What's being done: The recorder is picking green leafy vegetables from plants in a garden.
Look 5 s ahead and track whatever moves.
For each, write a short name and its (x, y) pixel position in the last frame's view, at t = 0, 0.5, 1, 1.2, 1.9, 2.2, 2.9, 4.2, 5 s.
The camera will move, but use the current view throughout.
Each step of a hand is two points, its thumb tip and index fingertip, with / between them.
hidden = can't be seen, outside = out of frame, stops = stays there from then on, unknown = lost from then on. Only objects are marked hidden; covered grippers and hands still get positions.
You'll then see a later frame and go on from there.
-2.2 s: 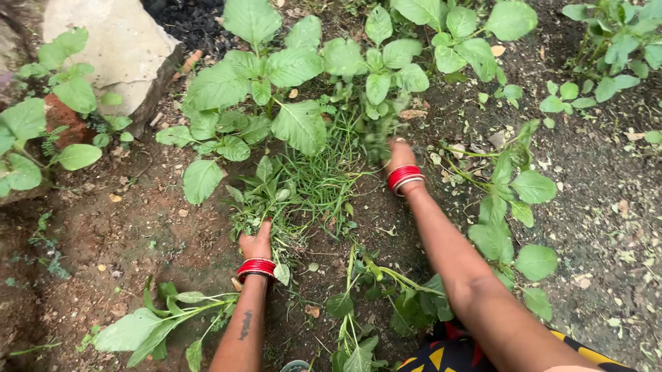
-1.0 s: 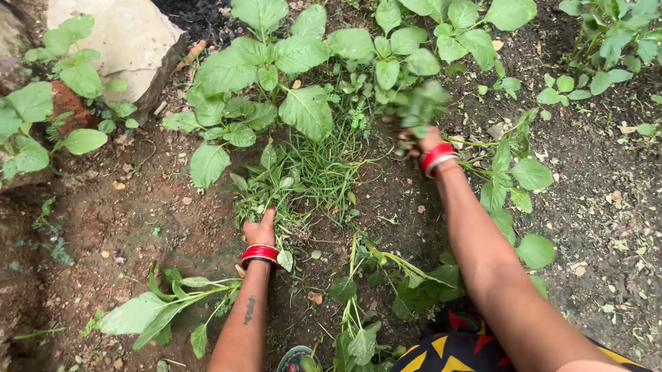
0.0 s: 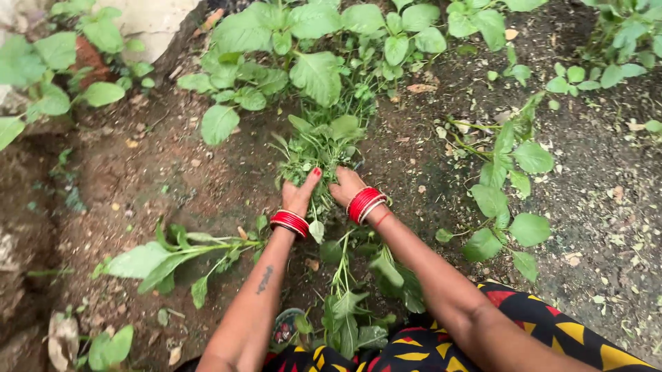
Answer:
bunch of weeds and greens: (313, 160) (230, 168) (248, 176) (243, 181) (255, 173) (252, 170) (259, 159) (282, 182) (284, 179)
clump of grass: (346, 122) (346, 122) (288, 142) (297, 123) (312, 144) (340, 184) (321, 166) hidden hidden
left hand: (317, 173)/(312, 167) (230, 173)/(239, 167) (256, 187)/(242, 191) (249, 197)/(245, 205) (265, 184)/(258, 188) (262, 181)/(256, 182) (271, 172)/(253, 175) (279, 185)/(255, 194) (281, 185)/(262, 188)
right hand: (332, 183)/(335, 175) (256, 200)/(245, 179) (294, 181)/(281, 169) (287, 162)/(280, 136) (309, 157)/(319, 153) (339, 173)/(349, 175) (334, 148)/(334, 137) (335, 127)/(338, 125) (360, 120)/(364, 116)

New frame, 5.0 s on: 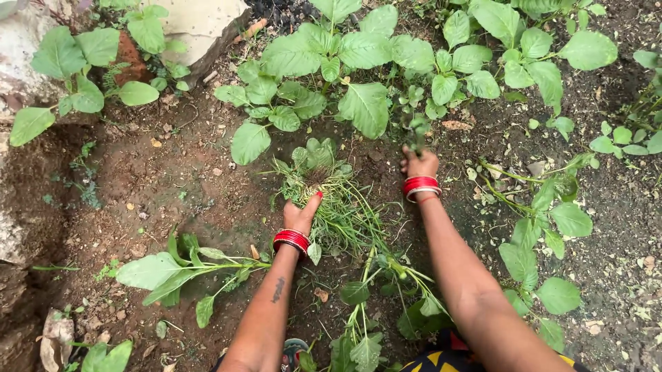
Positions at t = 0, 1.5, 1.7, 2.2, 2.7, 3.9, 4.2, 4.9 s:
handful of thin weeds: (417, 124) (413, 117) (424, 112) (425, 118) (429, 115) (444, 133) (409, 112) (408, 115)
left hand: (320, 195)/(297, 193) (319, 197)/(295, 197) (318, 198)/(294, 198) (319, 198)/(308, 197) (318, 200)/(311, 199) (318, 198)/(303, 196) (317, 199)/(310, 200) (317, 201)/(309, 200)
right hand: (404, 148)/(409, 144) (393, 135)/(393, 132) (410, 130)/(411, 126) (407, 133)/(413, 127) (421, 131)/(424, 125) (418, 129)/(418, 130) (390, 126)/(400, 129) (397, 135)/(396, 127)

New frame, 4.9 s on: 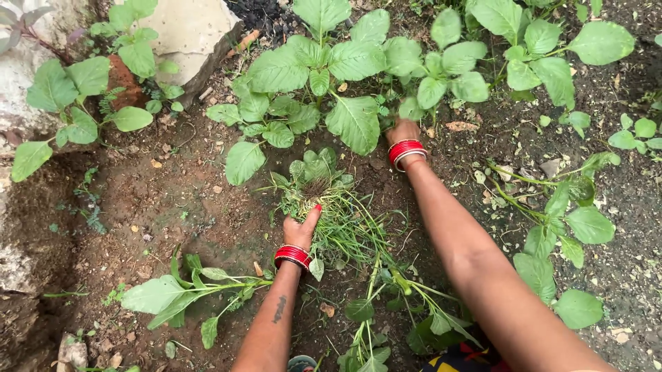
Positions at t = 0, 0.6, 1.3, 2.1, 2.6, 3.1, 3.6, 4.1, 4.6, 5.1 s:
large leafy amaranth plant: (321, 70) (321, 70) (321, 70) (321, 70) (312, 66) (310, 68) (291, 72) (209, 190) (182, 208) (182, 208)
handful of thin weeds: (405, 110) (396, 110) (393, 95) (388, 91) hidden hidden hidden (273, 142) (314, 65) (317, 56)
left hand: (318, 207)/(311, 207) (319, 205)/(310, 205) (316, 204)/(307, 205) (311, 205)/(300, 208) (317, 206)/(296, 215) (318, 204)/(300, 213) (318, 204)/(299, 216) (317, 206)/(299, 213) (319, 207)/(305, 221) (317, 206)/(300, 218)
right hand: (397, 131)/(395, 123) (385, 143)/(387, 134) (381, 126)/(383, 119) (373, 113)/(373, 118) (328, 128)/(340, 127) (339, 120)/(340, 124) (342, 112)/(340, 108) (296, 147)/(287, 142) (314, 104)/(321, 99) (292, 96)/(292, 95)

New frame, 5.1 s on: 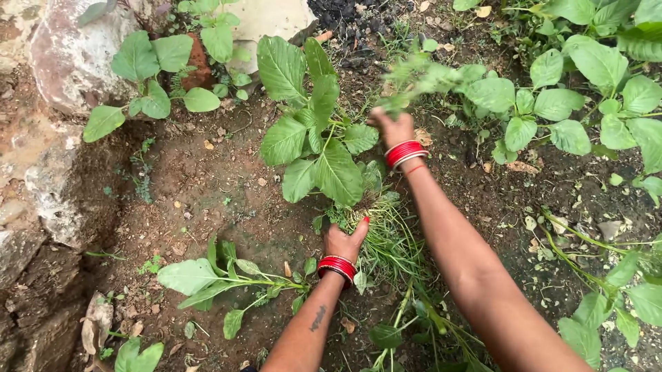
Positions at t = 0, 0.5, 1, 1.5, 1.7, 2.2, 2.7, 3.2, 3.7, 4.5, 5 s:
bunch of weeds and greens: (370, 217) (373, 226) (375, 228) (374, 227) (374, 226) (377, 229) (379, 228) stops
handful of thin weeds: (416, 83) (386, 101) (359, 103) (339, 118) (358, 90) (390, 84) (375, 91) (401, 82) (426, 90) (348, 106) (450, 121)
left hand: (366, 221)/(340, 225) (355, 223)/(348, 220) (372, 228)/(351, 229) (373, 232)/(363, 240) (373, 230)/(339, 232) (372, 231)/(358, 234) (373, 229)/(361, 240) (372, 228)/(359, 238) (373, 229)/(359, 238) (374, 231)/(360, 240) (375, 233)/(358, 235)
right hand: (377, 111)/(376, 109) (373, 129)/(371, 133) (354, 134)/(371, 126) (360, 136)/(357, 123) (368, 126)/(362, 115) (386, 117)/(393, 108) (390, 121)/(399, 107) (402, 121)/(404, 101) (416, 117)/(428, 115) (380, 127)/(373, 117) (428, 149)/(431, 147)

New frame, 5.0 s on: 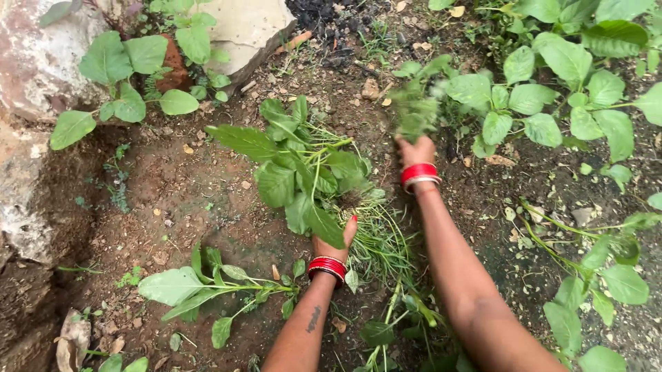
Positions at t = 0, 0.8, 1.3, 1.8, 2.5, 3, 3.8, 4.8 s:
handful of thin weeds: (416, 110) (545, 145) (476, 97) (504, 111) (505, 115) (528, 114) (475, 107) (443, 97)
smaller leafy amaranth plant: (501, 101) (619, 162) (627, 144) (625, 240) outside stops
left hand: (356, 221)/(340, 226) (355, 223)/(341, 229) (358, 220)/(326, 207) (359, 219)/(326, 208) (353, 220)/(317, 209) stops
right hand: (398, 137)/(401, 136) (524, 146)/(521, 147) (469, 139)/(478, 134) (485, 135)/(487, 131) (502, 150)/(510, 137) (491, 142)/(515, 134) (464, 137)/(476, 131) (438, 132)/(446, 130)

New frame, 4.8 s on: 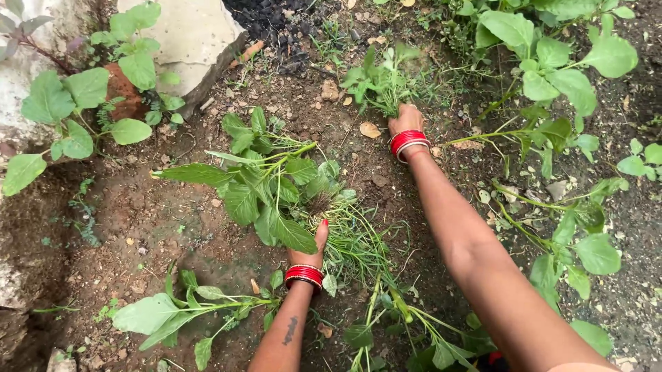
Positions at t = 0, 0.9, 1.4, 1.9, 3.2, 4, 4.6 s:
bunch of weeds and greens: (335, 219) (379, 187) (515, 194) (524, 126) outside outside hidden
left hand: (327, 222)/(293, 222) (374, 210)/(365, 204) (499, 225)/(475, 189) (521, 134)/(469, 119) outside outside outside
right hand: (392, 117)/(399, 113) (401, 224)/(393, 221) (532, 223)/(531, 234) (532, 156)/(516, 161) outside outside outside

